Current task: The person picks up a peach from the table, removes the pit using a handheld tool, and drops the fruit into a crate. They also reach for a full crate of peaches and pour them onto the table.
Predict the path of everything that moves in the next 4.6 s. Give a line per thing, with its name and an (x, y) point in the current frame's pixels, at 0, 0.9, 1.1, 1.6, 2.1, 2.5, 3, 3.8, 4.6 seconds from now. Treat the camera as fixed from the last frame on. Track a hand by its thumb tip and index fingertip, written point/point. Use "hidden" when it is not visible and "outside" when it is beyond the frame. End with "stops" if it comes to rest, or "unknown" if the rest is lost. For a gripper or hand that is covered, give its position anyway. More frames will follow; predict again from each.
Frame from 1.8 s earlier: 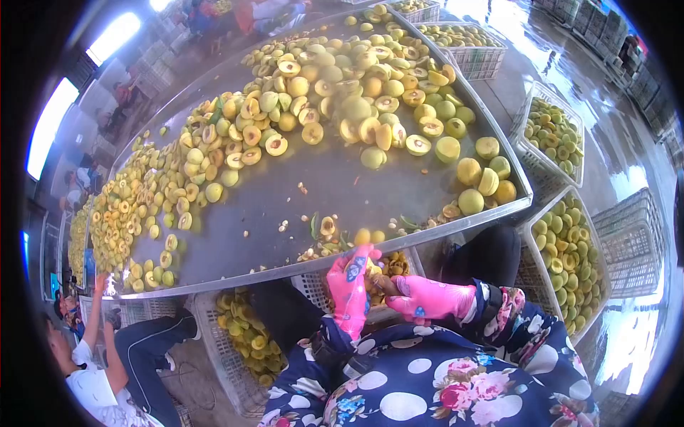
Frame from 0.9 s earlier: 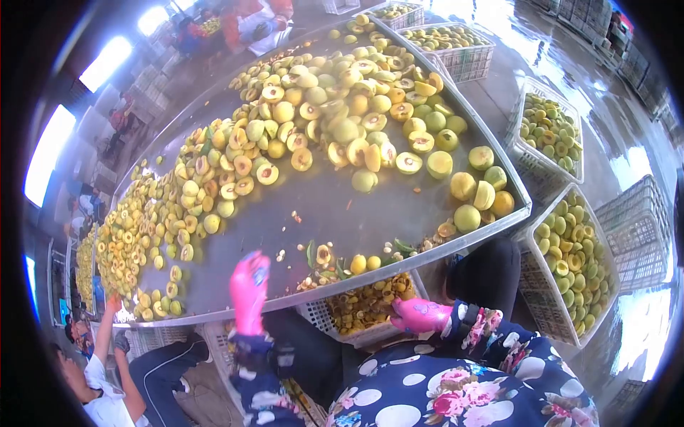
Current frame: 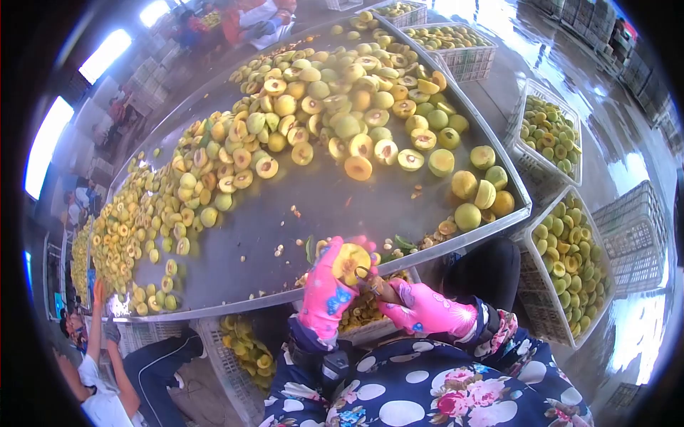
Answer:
wooden-handled pitting tool: (381, 287) (380, 304) (375, 302) (381, 309) (400, 297) (405, 271) (391, 281) (388, 293) (374, 319)
yellow peach half: (351, 263) (368, 285) (366, 283) hidden hidden hidden hidden hidden hidden
yellow peach half: (358, 168) (358, 168) (358, 168) (358, 168) (365, 162) (363, 216) (368, 267) (375, 278) hidden
left hand: (333, 240)/(360, 240) (360, 266)/(373, 266) (353, 267)/(368, 263) (241, 300)/(235, 296) (368, 165)/(353, 157) (362, 215)/(370, 201) (343, 246)/(375, 238) (354, 259)/(380, 253) (230, 318)/(221, 313)
right hand: (384, 310)/(386, 301) (381, 322)/(386, 322) (383, 319)/(385, 333) (390, 323)/(397, 315) (404, 309)/(411, 305) (403, 291)/(399, 288) (389, 303)/(393, 304) (392, 315)/(394, 329) (382, 330)/(389, 325)

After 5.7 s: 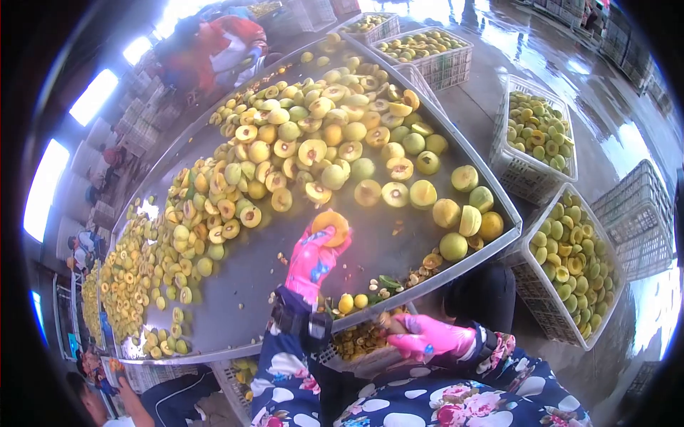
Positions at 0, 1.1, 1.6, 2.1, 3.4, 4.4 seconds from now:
wooden-handled pitting tool: (390, 322) (373, 331) (375, 338) (376, 351) (361, 357) (352, 353)
yellow peach half: (330, 228) (348, 329) (362, 327) (366, 333) (355, 339) (324, 337)
left hand: (331, 232)/(328, 213) (327, 312)/(346, 298) (350, 309)/(359, 302) (359, 321)/(370, 314) (336, 324)/(348, 313) (305, 323)/(316, 310)
right hand: (389, 339)/(387, 337) (375, 354)/(382, 349) (378, 359)/(382, 352) (381, 363)/(394, 375) (368, 368)/(369, 383) (369, 374)/(366, 384)

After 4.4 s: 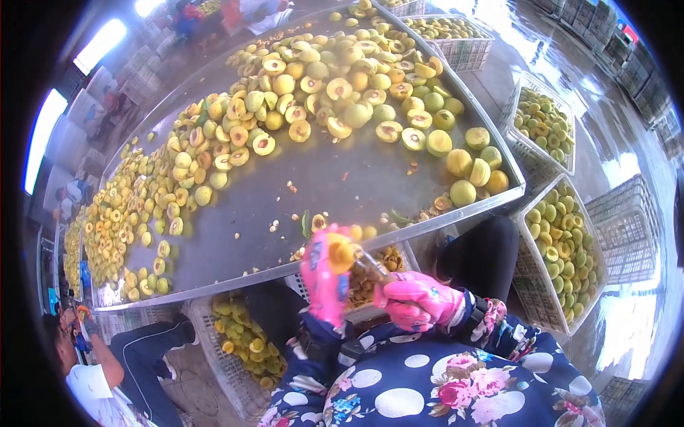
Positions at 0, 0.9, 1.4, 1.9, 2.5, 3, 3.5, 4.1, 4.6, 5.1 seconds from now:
wooden-handled pitting tool: (373, 266) (399, 270) (404, 251) (393, 265) (392, 272) (384, 271) (382, 275) (382, 275) (378, 273) (380, 286)
yellow peach half: (389, 131) (396, 131) (364, 197) (368, 253) (375, 263) (373, 263) (373, 264) (370, 268) (364, 269) (368, 273)
left hand: (320, 237)/(331, 227) (401, 137)/(388, 124) (351, 186)/(366, 177) (347, 231)/(369, 222) (363, 237)/(379, 235) (360, 241)/(375, 242) (358, 241)/(370, 241) (352, 246)/(370, 243) (341, 252)/(361, 242) (354, 252)/(367, 248)
right hand: (390, 289)/(384, 305) (400, 276)/(402, 291) (405, 272)/(398, 269) (394, 285)/(395, 282) (396, 290)/(396, 284) (389, 291)/(396, 283) (391, 293)/(398, 285) (386, 294)/(392, 285) (382, 295)/(390, 282) (385, 301)/(388, 291)

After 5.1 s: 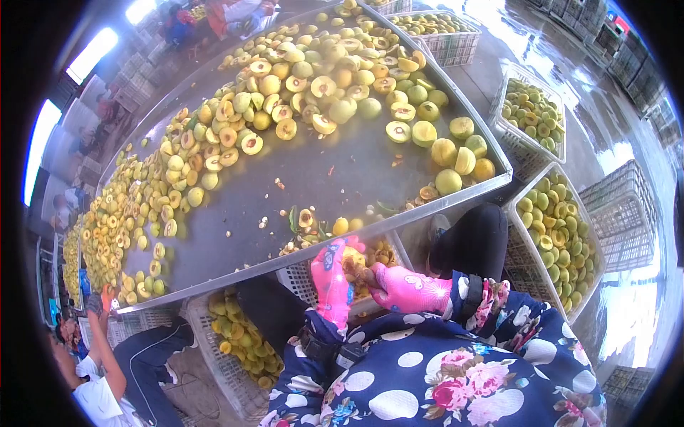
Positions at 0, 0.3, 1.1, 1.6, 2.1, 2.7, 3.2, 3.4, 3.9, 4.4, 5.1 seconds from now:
wooden-handled pitting tool: (366, 276) (370, 273) (376, 289) (396, 273) (410, 253) (388, 240) (378, 252) (378, 254) (372, 256) (371, 255) (372, 264)
yellow peach half: (352, 263) (357, 261) (239, 287) hidden hidden hidden hidden hidden hidden hidden hidden
yellow peach half: (398, 131) (398, 131) (398, 131) (398, 131) (370, 159) (367, 224) (370, 233) (370, 235) (367, 239) (366, 238) (362, 249)
left hand: (338, 242)/(351, 238) (342, 242)/(354, 238) (224, 269)/(231, 270) (388, 124)/(373, 115) (361, 146)/(372, 144) (345, 205)/(367, 195) (353, 212)/(367, 212) (356, 213)/(370, 216) (353, 217)/(368, 220) (351, 218)/(368, 220) (352, 226)/(369, 231)
right hand: (371, 291)/(374, 281) (375, 292)/(380, 290) (383, 300)/(388, 296) (401, 287)/(408, 286) (412, 267)/(409, 267) (388, 261)/(389, 254) (387, 273)/(384, 261) (379, 274)/(379, 273) (382, 266)/(380, 290) (383, 272)/(378, 286) (378, 277)/(388, 293)

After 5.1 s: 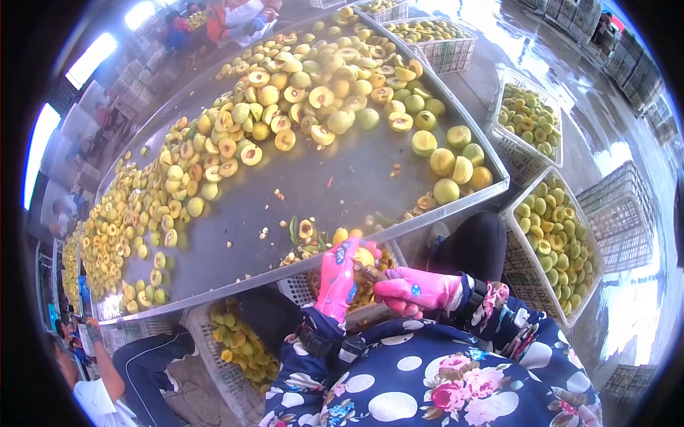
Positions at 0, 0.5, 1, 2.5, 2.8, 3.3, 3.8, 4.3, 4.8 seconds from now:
wooden-handled pitting tool: (373, 274) (363, 267) (349, 268) (367, 260) (362, 261) (361, 267) (360, 279) (362, 285) (354, 291)
yellow peach half: (362, 259) (357, 252) (342, 252) hidden hidden hidden hidden hidden hidden
yellow peach half: (322, 135) (322, 135) (322, 135) (309, 214) (327, 250) (335, 262) (341, 269) stops
left hand: (352, 237)/(369, 242) (330, 232)/(354, 226) (309, 247)/(327, 235) (286, 204)/(313, 191) (304, 234)/(327, 218) (312, 244)/(333, 229) (324, 250)/(345, 242) (328, 254)/(344, 249) (325, 254)/(340, 250)
right hand: (378, 287)/(389, 302) (372, 285)/(368, 300) (362, 289)/(353, 310) (368, 277)/(363, 275) (367, 284)/(366, 276) (364, 288)/(367, 288) (364, 299)/(365, 298) (365, 302)/(372, 307) (357, 306)/(369, 319)

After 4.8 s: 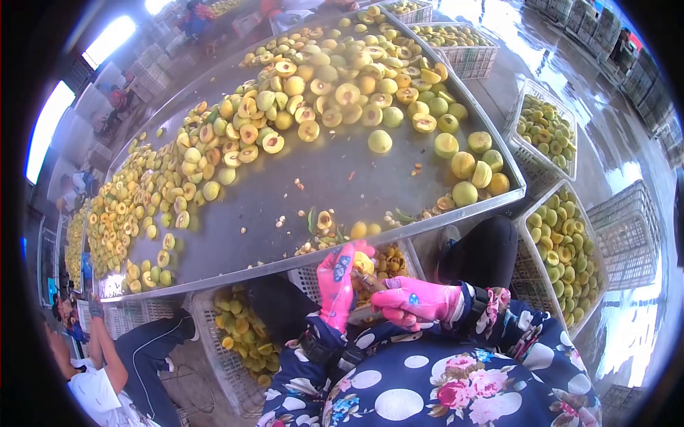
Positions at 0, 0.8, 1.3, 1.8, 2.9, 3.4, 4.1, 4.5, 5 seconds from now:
wooden-handled pitting tool: (373, 284) (376, 286) (383, 281) (399, 203) (390, 253) (383, 256) (380, 271) (377, 274) (370, 274)
yellow peach half: (309, 131) (309, 131) (312, 129) (348, 189) (350, 239) (360, 247) (368, 258) (365, 260) (360, 262)
left hand: (346, 245)/(361, 243) (214, 267)/(213, 263) (310, 133)/(302, 124) (349, 193)/(347, 178) (331, 225)/(347, 214) (339, 231)/(355, 220) (355, 240)/(368, 236) (356, 240)/(364, 238) (351, 244)/(360, 244)
right hand: (376, 298)/(385, 313) (377, 297)/(387, 299) (386, 292)/(389, 291) (388, 216)/(383, 212) (385, 277)/(388, 258) (381, 276)/(383, 267) (386, 288)/(391, 279) (381, 288)/(382, 279) (376, 291)/(378, 290)

